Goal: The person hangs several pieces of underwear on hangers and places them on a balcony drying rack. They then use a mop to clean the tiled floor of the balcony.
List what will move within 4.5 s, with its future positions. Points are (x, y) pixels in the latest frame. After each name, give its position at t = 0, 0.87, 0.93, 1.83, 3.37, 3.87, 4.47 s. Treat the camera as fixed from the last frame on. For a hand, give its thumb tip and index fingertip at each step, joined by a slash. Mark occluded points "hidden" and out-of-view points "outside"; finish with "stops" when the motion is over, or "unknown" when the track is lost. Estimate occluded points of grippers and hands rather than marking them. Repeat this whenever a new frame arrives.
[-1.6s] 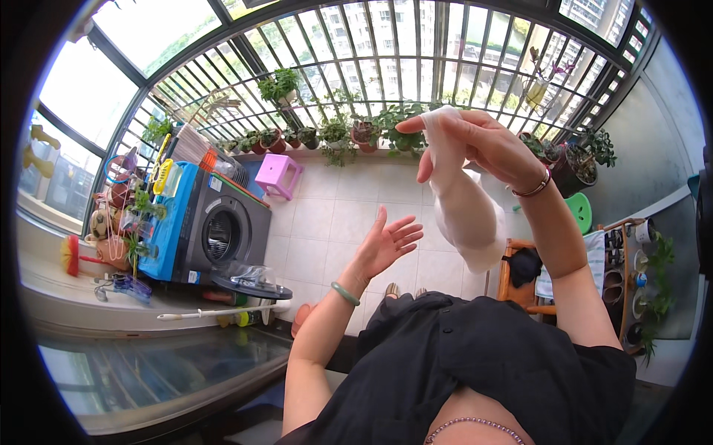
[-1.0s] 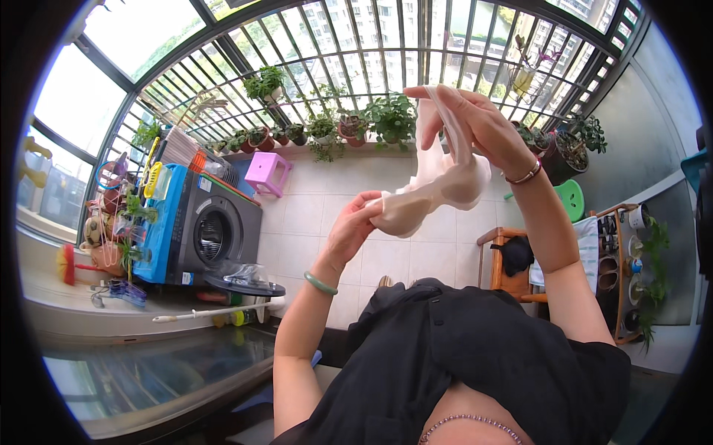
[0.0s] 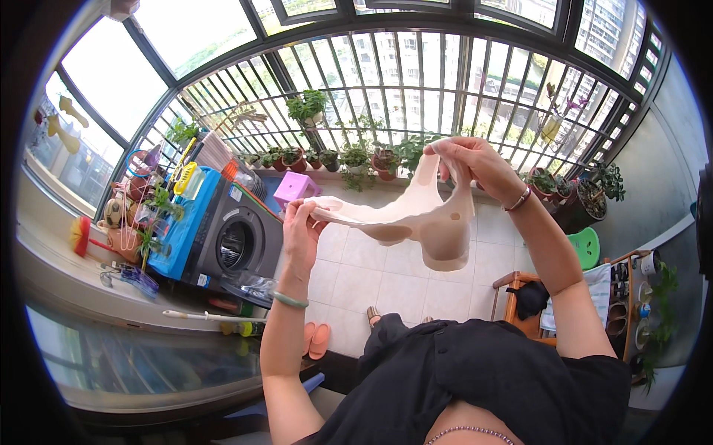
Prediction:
pale pink seamless bra: (418, 220) (297, 184) (289, 180) (215, 79) (195, 15) (207, 14) (233, 73)
dark purple wire hanger: hidden hidden hidden hidden hidden outside (240, 33)
left hand: (310, 203)/(307, 202) (245, 206)/(252, 186) (234, 199)/(241, 181) (188, 35)/(191, 26) outside outside (227, 38)/(238, 34)
right hand: (442, 143)/(428, 155) (302, 96)/(299, 100) (297, 94)/(294, 97) (203, 20)/(202, 23) unknown

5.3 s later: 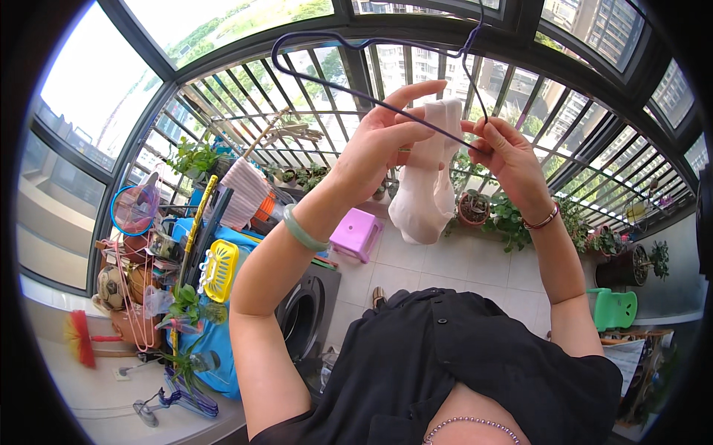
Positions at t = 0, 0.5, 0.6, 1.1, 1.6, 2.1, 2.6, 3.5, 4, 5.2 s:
pale pink seamless bra: (422, 198) (402, 200) (402, 196) (416, 186) (413, 163) (416, 176) (432, 174) (421, 144) (373, 78) hidden
dark purple wire hanger: (390, 69) (346, 101) (340, 109) (433, 90) (449, 89) (438, 101) (446, 102) (410, 46) outside hidden
left hand: (435, 122)/(440, 86) (423, 134)/(422, 92) (422, 137)/(423, 93) (330, 89)/(328, 70) (327, 72)/(327, 46) (377, 91)/(388, 76) (375, 90)/(379, 90) (329, 58)/(328, 57) outside unknown
right hand: (492, 125)/(475, 125) (460, 122)/(442, 121) (456, 122)/(438, 122) (525, 120)/(513, 110) (539, 123)/(530, 109) (523, 128)/(513, 117) (532, 126)/(521, 113) (508, 58)/(496, 38) outside unknown

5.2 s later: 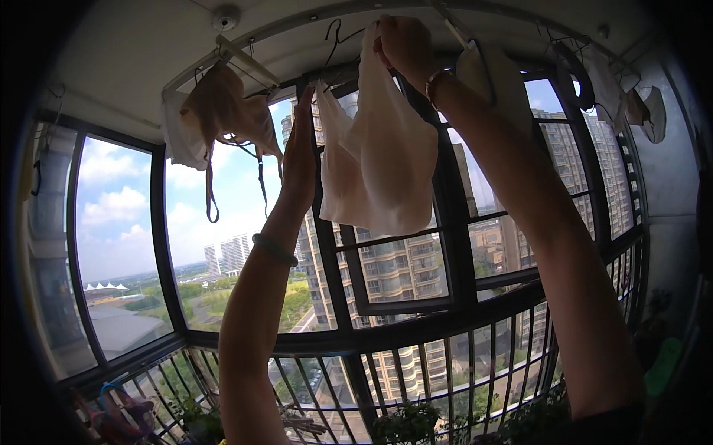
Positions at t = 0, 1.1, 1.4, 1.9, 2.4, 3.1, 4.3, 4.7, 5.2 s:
pale pink seamless bra: (379, 161) (365, 114) (351, 111) (343, 115) stops
dark purple wire hanger: (340, 53) (321, 48) (310, 59) (329, 45) (358, 26) hidden hidden hidden hidden
left hand: (298, 111)/(307, 90) (283, 152)/(299, 128) (287, 161)/(302, 140) (398, 307)/(415, 277) (572, 308)/(575, 286) (660, 338)/(668, 334) unknown
right hand: (374, 28)/(377, 35) (341, 0)/(351, 8) (342, 16)/(348, 17) (524, 273)/(489, 259) (639, 298)/(612, 293) unknown

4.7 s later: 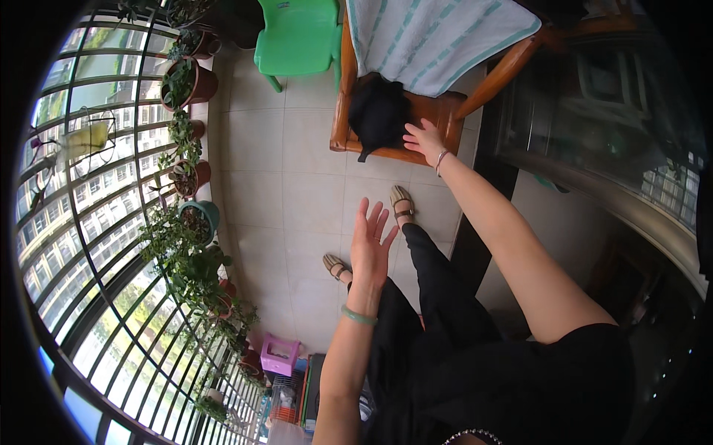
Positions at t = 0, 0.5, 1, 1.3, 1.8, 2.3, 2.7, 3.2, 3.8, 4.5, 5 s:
black bra: (378, 113) (377, 130) (328, 312) outside outside outside outside outside outside outside outside
left hand: (357, 213)/(367, 199) (362, 213)/(374, 203) (282, 342)/(289, 323) outside outside outside outside outside outside unknown
right hand: (406, 125)/(419, 120) (383, 137)/(382, 138) (382, 302)/(368, 282) (320, 376)/(319, 355) outside outside outside outside unknown

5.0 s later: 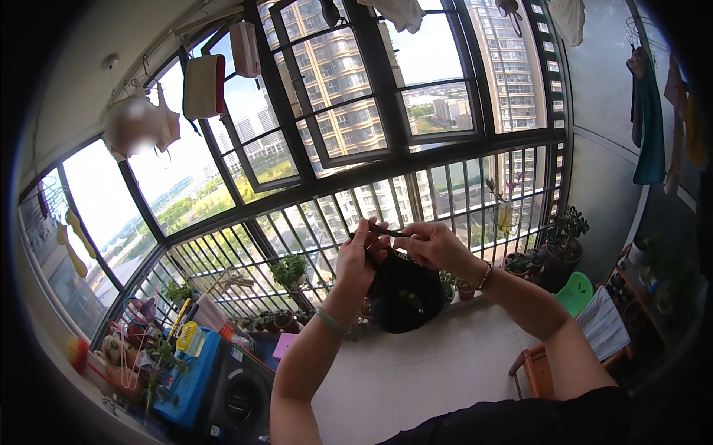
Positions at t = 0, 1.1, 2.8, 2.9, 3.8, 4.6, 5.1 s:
black bra: (403, 295) (390, 314) (402, 340) (404, 339) (416, 294) (424, 342) (415, 348)
left hand: (361, 217)/(373, 219) (363, 245)/(371, 245) (363, 265)/(371, 268) (362, 265)/(370, 268) (391, 324)/(394, 290) (383, 363)/(388, 338) (378, 349)/(405, 355)
right hand: (399, 240)/(399, 244) (390, 256)/(391, 265) (406, 308)/(406, 309) (409, 303)/(408, 305) (430, 242)/(420, 247) (413, 275)/(410, 281) (388, 281)/(379, 287)

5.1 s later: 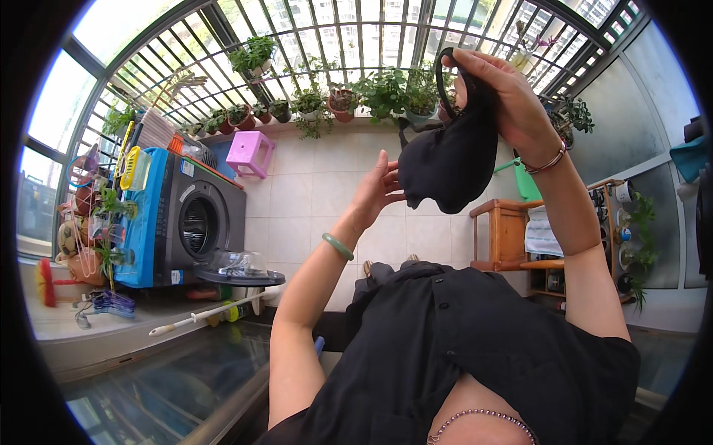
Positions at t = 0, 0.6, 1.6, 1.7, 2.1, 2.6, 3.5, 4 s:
black bra: (448, 161) (358, 170) (251, 163) (246, 168) (261, 241) (275, 279) (249, 211) (243, 179)
round washing machine door: (239, 271) (239, 271) (239, 271) (239, 271) (239, 271) (223, 269) (211, 224) (204, 221)
left hand: (380, 151)/(407, 165) (317, 164)/(334, 166) (221, 192)/(220, 187) (220, 197)/(221, 192) (240, 261)/(244, 275) (248, 278)/(259, 283) (222, 218)/(235, 217) (233, 197)/(244, 196)
right hand: (465, 54)/(442, 58) (362, 59)/(353, 73) (248, 109)/(251, 117) (240, 127)/(244, 135) (252, 215)/(256, 218) (273, 262)/(275, 267) (251, 195)/(251, 200) (243, 151)/(244, 157)

